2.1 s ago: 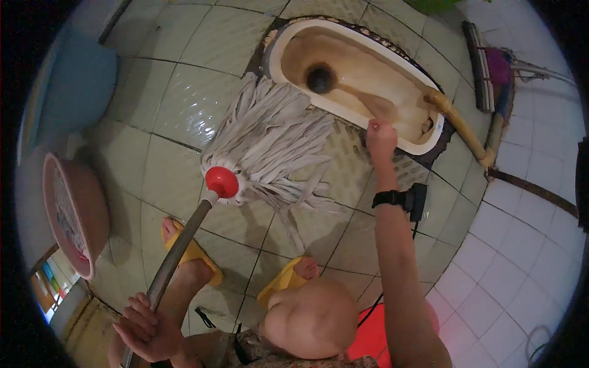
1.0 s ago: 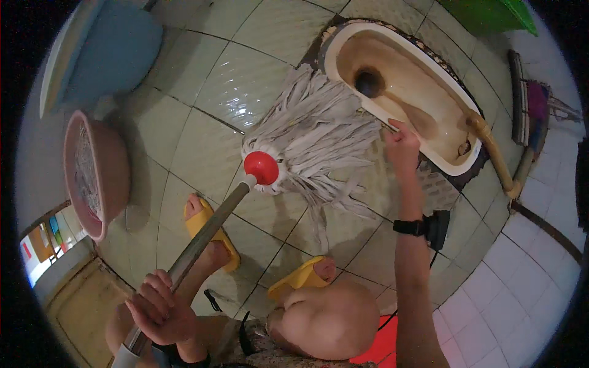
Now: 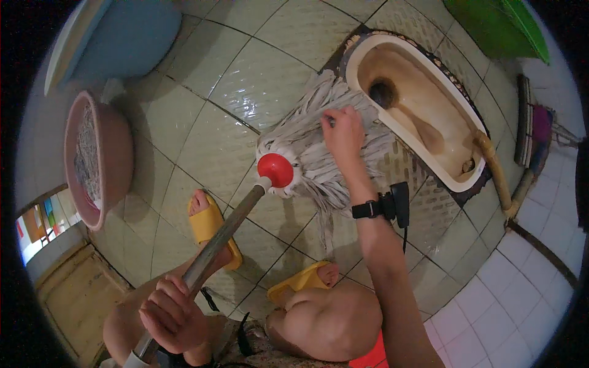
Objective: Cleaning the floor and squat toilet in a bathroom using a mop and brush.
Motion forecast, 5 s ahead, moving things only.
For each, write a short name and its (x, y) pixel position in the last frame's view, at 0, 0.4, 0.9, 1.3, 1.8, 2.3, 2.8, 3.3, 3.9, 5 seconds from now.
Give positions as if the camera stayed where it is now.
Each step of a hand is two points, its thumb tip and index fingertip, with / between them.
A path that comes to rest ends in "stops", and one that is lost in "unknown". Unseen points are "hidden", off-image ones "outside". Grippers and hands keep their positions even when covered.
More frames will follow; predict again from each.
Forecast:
string mop with red cap and metal handle: (275, 170) (274, 170) (270, 169) (274, 171) (277, 172) (279, 171) (259, 167) (241, 159) (233, 162) (230, 162)
right hand: (325, 120)/(327, 113) (324, 120)/(323, 114) (336, 110)/(337, 106) (422, 121)/(424, 120) (421, 157)/(426, 154) (429, 165)/(438, 160) (325, 82)/(324, 72) (316, 85)/(316, 81) (320, 79)/(324, 78) (313, 84)/(312, 81)

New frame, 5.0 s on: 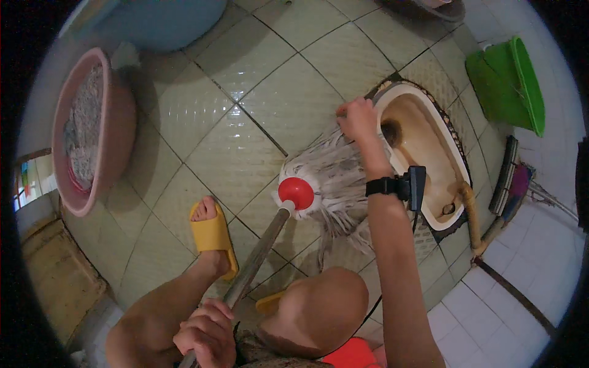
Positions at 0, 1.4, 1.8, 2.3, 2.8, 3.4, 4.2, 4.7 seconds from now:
string mop with red cap and metal handle: (295, 193) (313, 201) (324, 207) (322, 207) (298, 203) (283, 188) (289, 192) (309, 200)
left hand: (200, 346)/(217, 351) (186, 333)/(207, 342) (205, 351)/(218, 353) (198, 346)/(212, 349) (209, 356)/(219, 355) (204, 348)/(215, 351) (208, 355)/(217, 355) (214, 353)/(227, 356)
right hand: (343, 117)/(342, 114) (426, 197)/(427, 198) (417, 208)/(423, 207) (414, 235)/(420, 234) (385, 133)/(387, 129) (332, 124)/(341, 120) (349, 111)/(354, 113) (425, 162)/(425, 164)

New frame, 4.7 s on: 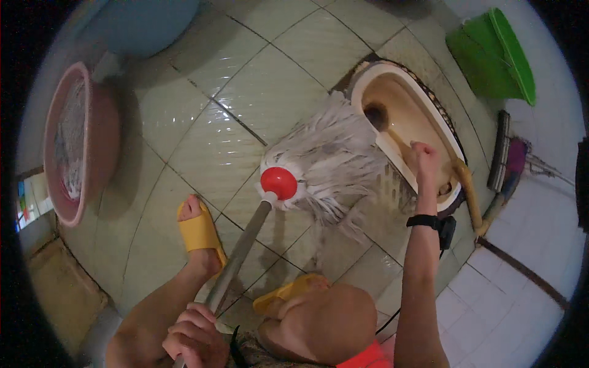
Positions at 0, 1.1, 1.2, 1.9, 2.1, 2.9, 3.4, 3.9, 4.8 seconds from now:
string mop with red cap and metal handle: (278, 183) (296, 192) (297, 192) (292, 191) (294, 193) (289, 196) (288, 207) (289, 207) (279, 205)
left hand: (188, 351)/(206, 356) (183, 353)/(196, 356) (182, 353)/(195, 355) (173, 346)/(195, 355) (181, 344)/(200, 352) (164, 365)/(177, 360) (166, 357)/(166, 358) (179, 357)/(185, 360) (165, 355)/(169, 355)
right hand: (410, 141)/(410, 143) (400, 196)/(421, 186) (401, 198)/(423, 187) (357, 160)/(354, 146) (356, 168)/(354, 164) (346, 229)/(350, 228) (354, 198)/(356, 178) (352, 201)/(353, 197) (346, 198)/(348, 190)

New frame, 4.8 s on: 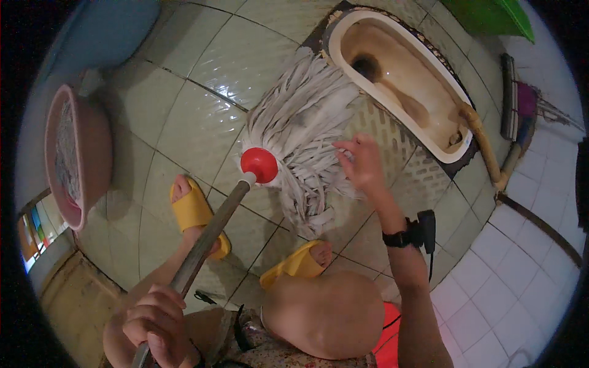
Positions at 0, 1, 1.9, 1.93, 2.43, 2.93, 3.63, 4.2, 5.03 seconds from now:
string mop with red cap and metal handle: (259, 166) (257, 166) (254, 164) (253, 165) (255, 165) (369, 227) hidden hidden outside
left hand: (149, 331)/(152, 331) (168, 343)/(167, 335) (165, 342)/(164, 335) (166, 342)/(165, 335) (164, 342)/(163, 340) (92, 345)/(100, 330) unknown
right hand: (340, 154)/(342, 145) (351, 113)/(342, 91) (353, 176)/(352, 170) (352, 180)/(351, 175) (332, 204)/(331, 196) (420, 298)/(431, 287) outside outside outside

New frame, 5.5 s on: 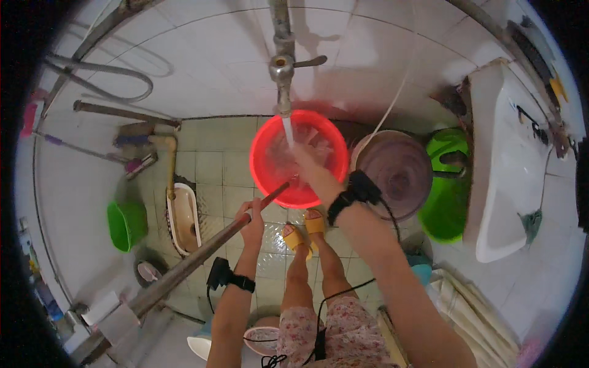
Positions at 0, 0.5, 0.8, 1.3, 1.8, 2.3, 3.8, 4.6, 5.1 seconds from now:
string mop with red cap and metal handle: (293, 182) (261, 201) (272, 198) (259, 207) (340, 217) (314, 213) (196, 311) (264, 212) (226, 312)
left hand: (236, 211)/(240, 218) (226, 230)/(233, 234) (234, 229)/(238, 232) (261, 203)/(260, 202) (236, 139)/(240, 144) (259, 123)/(263, 130) (202, 323)/(207, 321) (227, 339)/(228, 337) (230, 339)/(231, 336)
right hand: (267, 151)/(264, 152) (255, 144)/(250, 145) (258, 140)/(255, 145) (264, 232)/(256, 207) (348, 201)/(348, 199) (359, 207)/(356, 207) unknown

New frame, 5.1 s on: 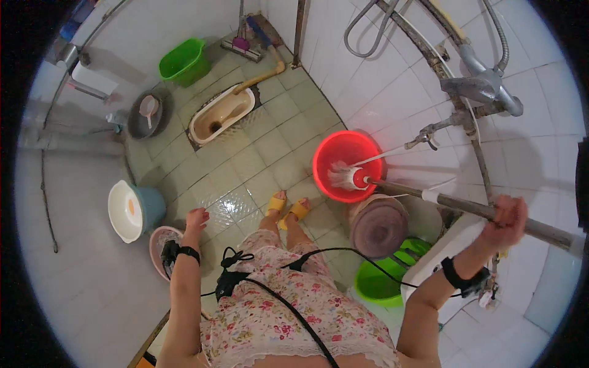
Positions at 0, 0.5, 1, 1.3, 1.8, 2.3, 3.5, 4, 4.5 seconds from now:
string mop with red cap and metal handle: (361, 178) (360, 168) (358, 182) (354, 175) (356, 172) (359, 181) (356, 176) (369, 183) (370, 172)
right hand: (523, 205)/(512, 218) (476, 185)/(472, 192) (394, 183)/(389, 185) (436, 180)/(428, 182) (441, 187)/(434, 191) (393, 187)/(388, 193) (416, 198)/(407, 205) (520, 199)/(507, 214) (542, 201)/(532, 216)

